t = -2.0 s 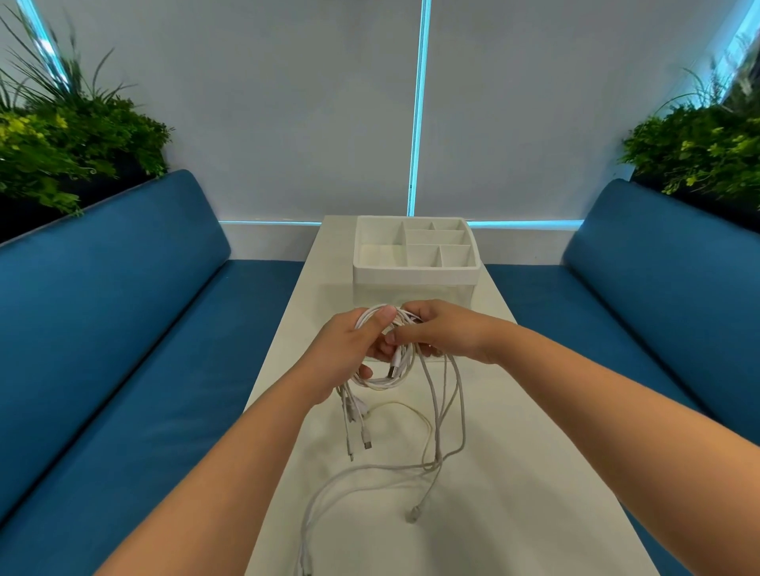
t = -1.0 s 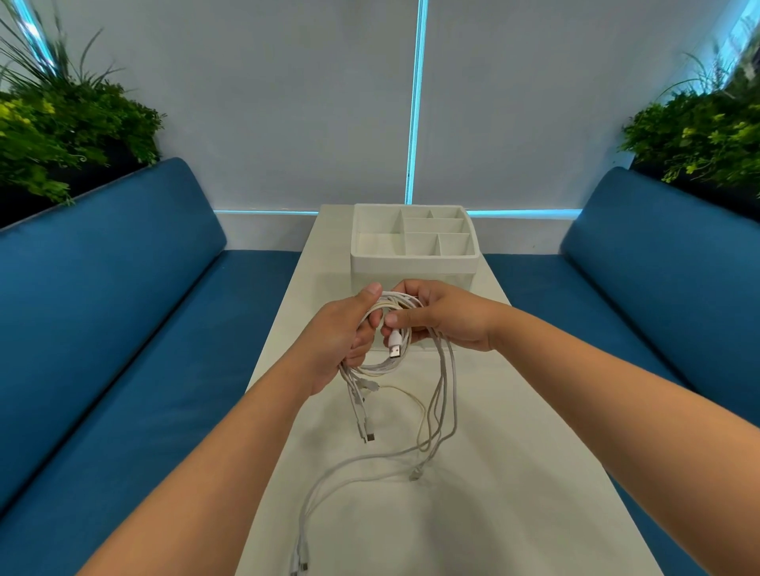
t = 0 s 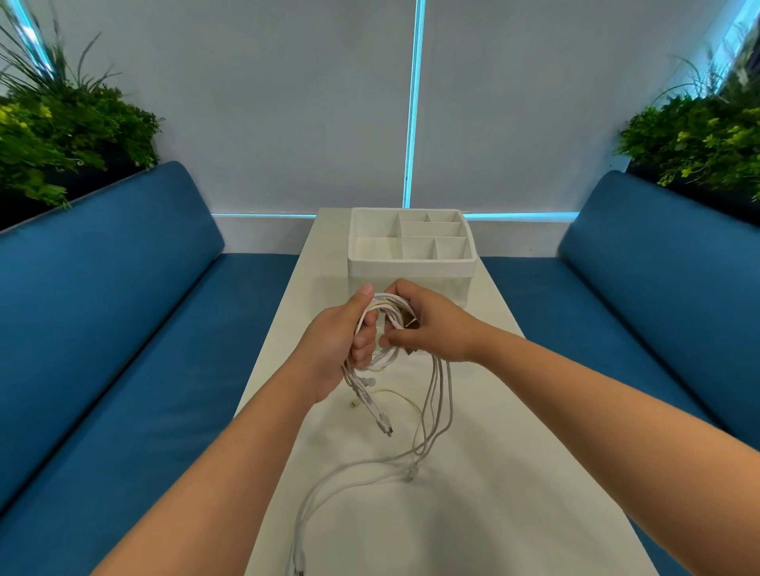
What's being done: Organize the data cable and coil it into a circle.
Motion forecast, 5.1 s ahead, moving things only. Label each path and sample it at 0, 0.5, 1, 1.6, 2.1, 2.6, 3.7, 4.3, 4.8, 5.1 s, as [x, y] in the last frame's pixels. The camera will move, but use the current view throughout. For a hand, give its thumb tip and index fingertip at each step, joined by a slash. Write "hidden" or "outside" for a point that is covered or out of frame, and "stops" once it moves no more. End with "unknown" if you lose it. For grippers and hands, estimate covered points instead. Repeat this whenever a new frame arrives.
bundle of white data cables: [392, 350] [382, 341] [373, 331] [359, 338] [361, 326] [370, 360] [372, 342] [349, 339] [332, 335] [312, 318]
left hand: [371, 287]/[373, 326] [347, 270]/[370, 299] [334, 259]/[337, 290] [361, 279]/[369, 302] [385, 305]/[380, 328] [415, 363]/[379, 389] [319, 264]/[340, 311] [346, 280]/[357, 291] [324, 288]/[339, 289] [345, 296]/[325, 283]
right hand: [380, 338]/[384, 313] [396, 302]/[386, 329] [390, 323]/[393, 348] [355, 374]/[356, 366] [397, 374]/[394, 374] [383, 340]/[397, 350] [392, 312]/[389, 330] [362, 381]/[349, 376] [365, 376]/[374, 396] [361, 377]/[371, 389]

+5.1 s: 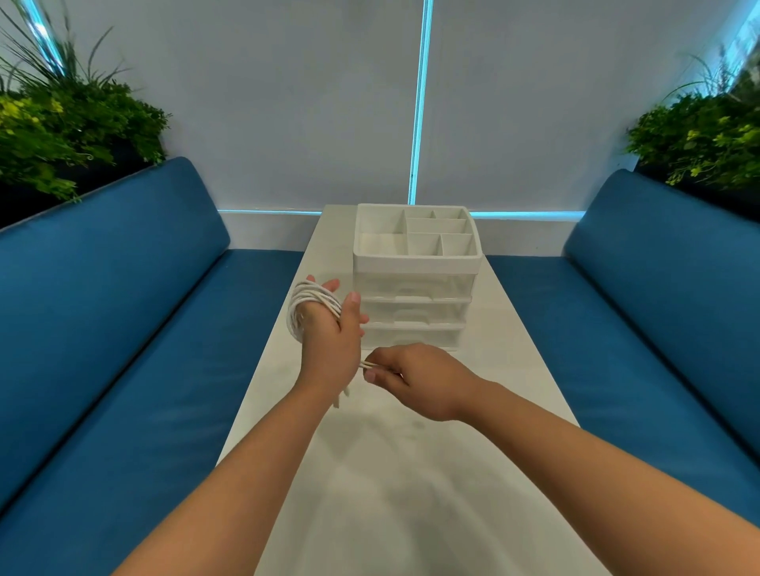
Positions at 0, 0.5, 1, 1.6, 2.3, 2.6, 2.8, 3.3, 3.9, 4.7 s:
bundle of white data cables: [318, 311] [342, 324] [372, 390] [390, 379] [397, 365] [404, 356] [406, 354] [410, 364] [408, 366] [407, 378]
left hand: [351, 290]/[331, 277] [377, 307]/[355, 354] [405, 374]/[394, 402] [408, 348]/[397, 361] [401, 322]/[414, 338] [408, 317]/[418, 327] [401, 313]/[413, 325] [404, 322]/[415, 324] [401, 325]/[410, 335] [400, 332]/[413, 340]
right hand: [366, 369]/[376, 382] [365, 380]/[400, 377] [372, 354]/[400, 346] [384, 316]/[400, 343] [426, 336]/[401, 333] [425, 323]/[412, 330] [420, 329]/[407, 334] [420, 340]/[407, 340] [423, 336]/[408, 341] [430, 335]/[402, 351]

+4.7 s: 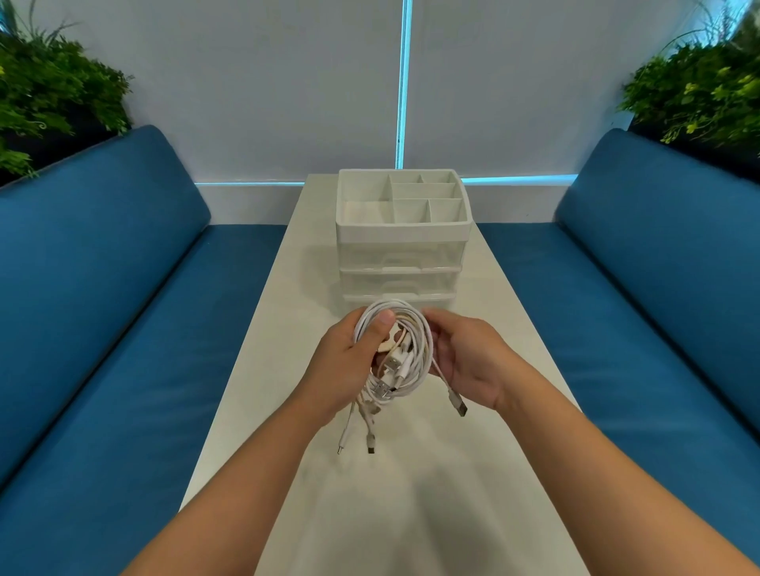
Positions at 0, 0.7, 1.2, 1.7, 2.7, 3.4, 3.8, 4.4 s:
bundle of white data cables: [394, 353] [395, 348] [393, 346] [384, 344] [375, 343] [377, 345] [391, 344] [402, 344]
left hand: [385, 305]/[399, 312] [390, 311]/[392, 342] [380, 304]/[390, 329] [368, 295]/[371, 335] [361, 302]/[386, 314] [367, 302]/[379, 324] [384, 301]/[395, 306] [392, 305]/[391, 318]
right hand: [418, 307]/[389, 324] [398, 335]/[400, 323] [390, 355]/[395, 328] [418, 325]/[388, 334] [404, 314]/[379, 316] [408, 313]/[403, 318] [415, 328]/[400, 327] [427, 317]/[390, 321]

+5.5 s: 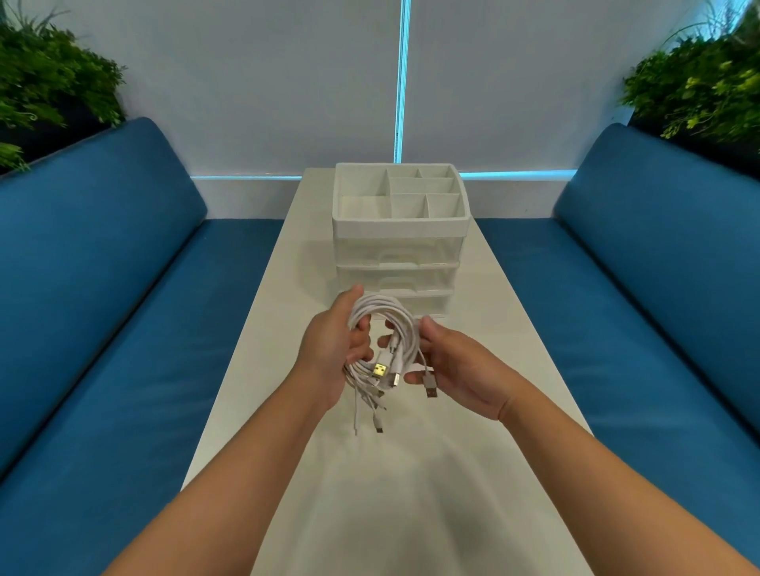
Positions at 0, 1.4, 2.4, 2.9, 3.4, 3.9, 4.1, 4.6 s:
bundle of white data cables: [385, 344] [378, 332] [376, 324] [371, 320] [375, 325] [384, 319] stops
left hand: [362, 288]/[365, 328] [356, 250]/[368, 313] [348, 260]/[366, 305] [348, 257]/[365, 293] [374, 257]/[391, 293] [382, 318]/[393, 304] [383, 330]/[366, 331] [387, 307]/[373, 342]
right hand: [410, 322]/[383, 333] [396, 301]/[365, 324] [378, 324]/[403, 305] [359, 338]/[374, 318] [381, 291]/[372, 284] [394, 282]/[388, 286] [401, 288]/[399, 292] [412, 285]/[410, 291]

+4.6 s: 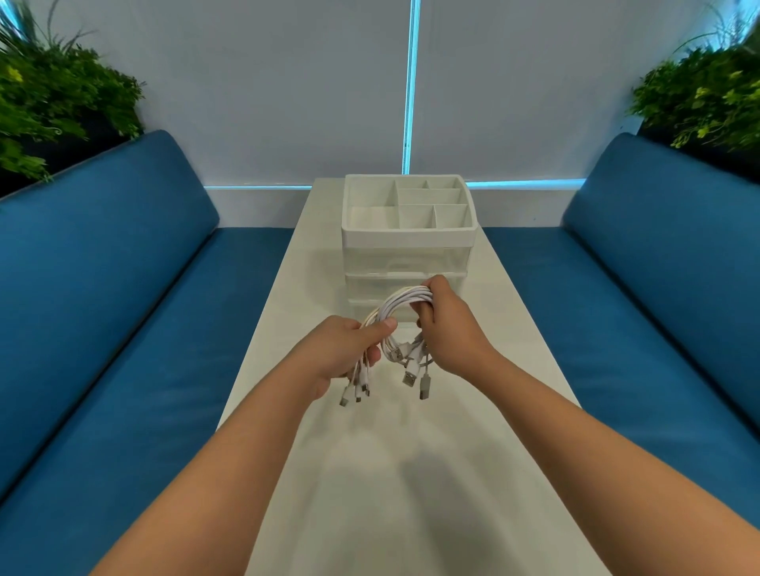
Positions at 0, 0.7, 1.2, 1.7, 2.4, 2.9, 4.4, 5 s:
left hand: [394, 316]/[381, 350] [384, 325]/[380, 334] [365, 328]/[378, 340] [376, 333]/[390, 331] [396, 323]/[402, 325] [386, 329]/[388, 324] [384, 320]/[383, 321] [379, 316]/[378, 316]
right hand: [419, 294]/[417, 300] [389, 334]/[390, 338] [406, 318]/[411, 330] [401, 315]/[401, 331] [395, 342]/[385, 323] [388, 339]/[392, 317] [392, 349]/[383, 330] [379, 354]/[381, 325]

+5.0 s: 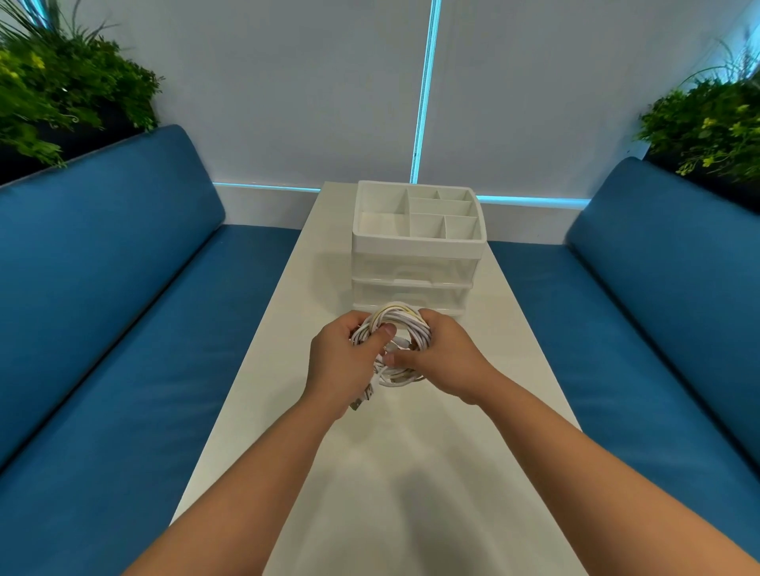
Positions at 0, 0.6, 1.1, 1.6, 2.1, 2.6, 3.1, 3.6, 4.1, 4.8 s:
bundle of white data cables: [393, 344] [405, 338] [413, 367] [394, 358] [405, 341] [411, 330] [405, 352] [396, 337] [398, 332] [400, 345]
left hand: [388, 322]/[387, 321] [397, 330]/[395, 334] [409, 300]/[425, 359] [350, 298]/[377, 336] [385, 273]/[394, 325] [377, 281]/[400, 317] [389, 275]/[405, 334] [369, 289]/[382, 321] [362, 283]/[389, 321] [387, 284]/[395, 326]
right hand: [385, 359]/[389, 331] [424, 313]/[420, 321] [427, 332]/[415, 339] [394, 359]/[391, 330] [410, 312]/[407, 320] [425, 260]/[414, 299] [407, 286]/[409, 331] [384, 282]/[384, 315] [422, 268]/[402, 312] [403, 281]/[399, 321]

